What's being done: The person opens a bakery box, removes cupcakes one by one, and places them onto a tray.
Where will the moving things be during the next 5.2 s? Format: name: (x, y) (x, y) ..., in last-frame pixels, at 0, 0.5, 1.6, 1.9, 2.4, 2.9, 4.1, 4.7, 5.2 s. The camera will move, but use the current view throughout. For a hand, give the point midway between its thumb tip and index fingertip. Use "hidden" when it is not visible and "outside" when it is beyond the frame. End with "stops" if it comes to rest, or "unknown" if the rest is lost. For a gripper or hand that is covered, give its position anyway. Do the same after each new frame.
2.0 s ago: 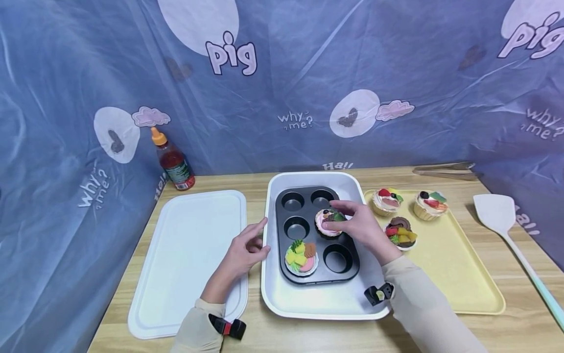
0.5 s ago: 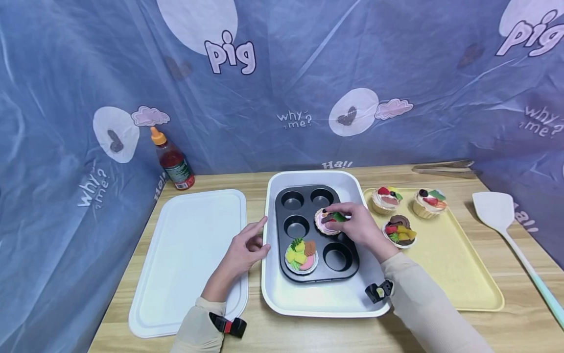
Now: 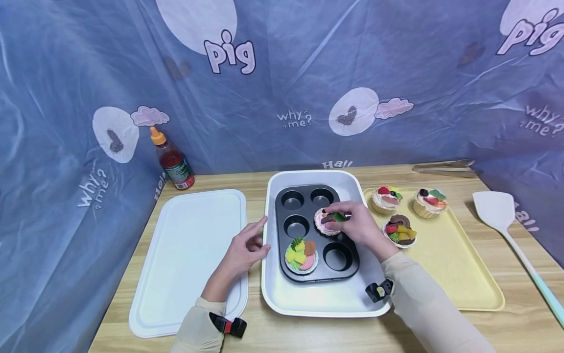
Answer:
pink frosted cupcake with berries: (330, 221) (329, 221) (328, 219) (331, 217) (340, 210) (376, 207) (453, 232) (447, 236) (449, 237)
right hand: (332, 218) (330, 220) (330, 218) (333, 216) (344, 207) (381, 203) (458, 226) (453, 230) (454, 229)

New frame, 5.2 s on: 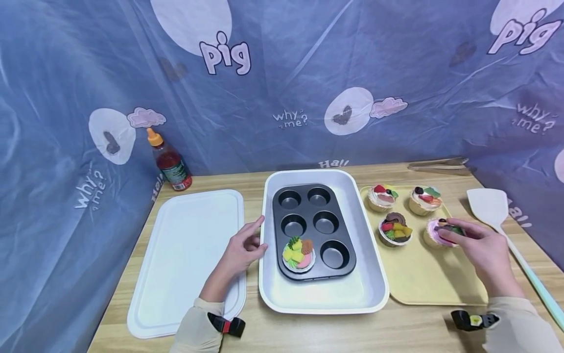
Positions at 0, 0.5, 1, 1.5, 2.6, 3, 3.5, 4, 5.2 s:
cupcake with yellow and green fruit: (299, 255) (299, 255) (299, 255) (299, 255) (299, 256) (299, 256) (298, 257) (298, 258) (338, 245)
right hand: (448, 226) (451, 212) (396, 212) (333, 232) (301, 250) (302, 251) (301, 253) (298, 256) (346, 241)

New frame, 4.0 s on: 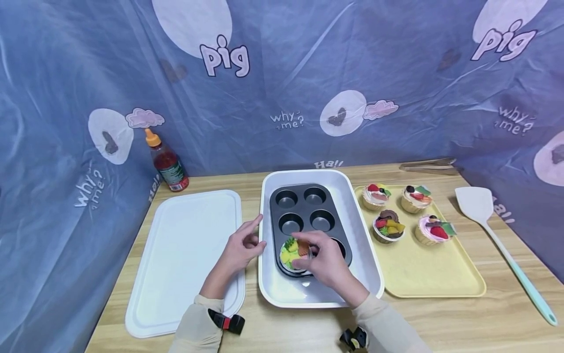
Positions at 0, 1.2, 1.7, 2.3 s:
cupcake with yellow and green fruit: (296, 255) (334, 241) (392, 246) (409, 263)
right hand: (296, 252) (343, 236) (407, 242) (424, 258)

